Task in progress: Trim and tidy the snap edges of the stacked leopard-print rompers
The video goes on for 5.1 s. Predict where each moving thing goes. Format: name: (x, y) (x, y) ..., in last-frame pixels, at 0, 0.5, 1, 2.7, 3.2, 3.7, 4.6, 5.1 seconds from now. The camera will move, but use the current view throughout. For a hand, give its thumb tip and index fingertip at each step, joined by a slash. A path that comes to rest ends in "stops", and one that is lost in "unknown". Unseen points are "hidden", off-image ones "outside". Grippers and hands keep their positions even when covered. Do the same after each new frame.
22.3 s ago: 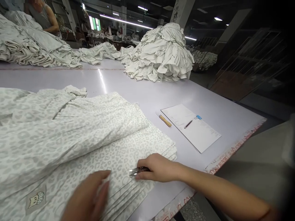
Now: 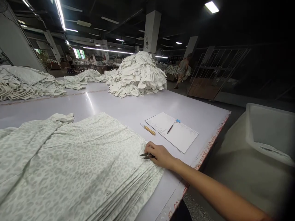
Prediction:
black thread snips: (147, 156) (147, 154) (152, 144) (170, 152) (171, 148) (179, 139) stops
wooden-handled awl: (149, 130) (149, 130) (149, 130) (149, 130) (149, 130) (150, 129) (148, 184) (146, 188)
leopard-print romper: (74, 166) (83, 159) (109, 140) (109, 140) (109, 140) (109, 140) (95, 150) (94, 151)
right hand: (154, 156)/(147, 155) (152, 155)/(145, 154) (150, 146)/(149, 144) (167, 155)/(172, 160) (169, 150)/(172, 155) (156, 131)/(155, 127) (148, 189)/(149, 189) (146, 192)/(145, 196)

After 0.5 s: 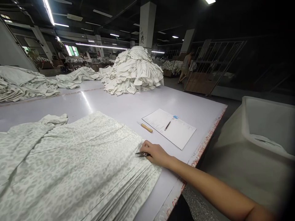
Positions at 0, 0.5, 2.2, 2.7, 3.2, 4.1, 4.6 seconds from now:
black thread snips: (142, 154) (148, 144) (166, 150) (168, 146) (176, 137) stops
wooden-handled awl: (146, 128) (146, 128) (146, 128) (146, 128) (146, 126) (145, 183) (143, 188)
leopard-print romper: (71, 165) (100, 141) (100, 141) (100, 141) (100, 141) (85, 153) (83, 155)
right hand: (149, 153)/(141, 153) (146, 145)/(145, 142) (164, 153)/(169, 158) (166, 147)/(169, 152) (152, 128)/(152, 125) (144, 189)/(145, 189) (142, 194)/(142, 197)

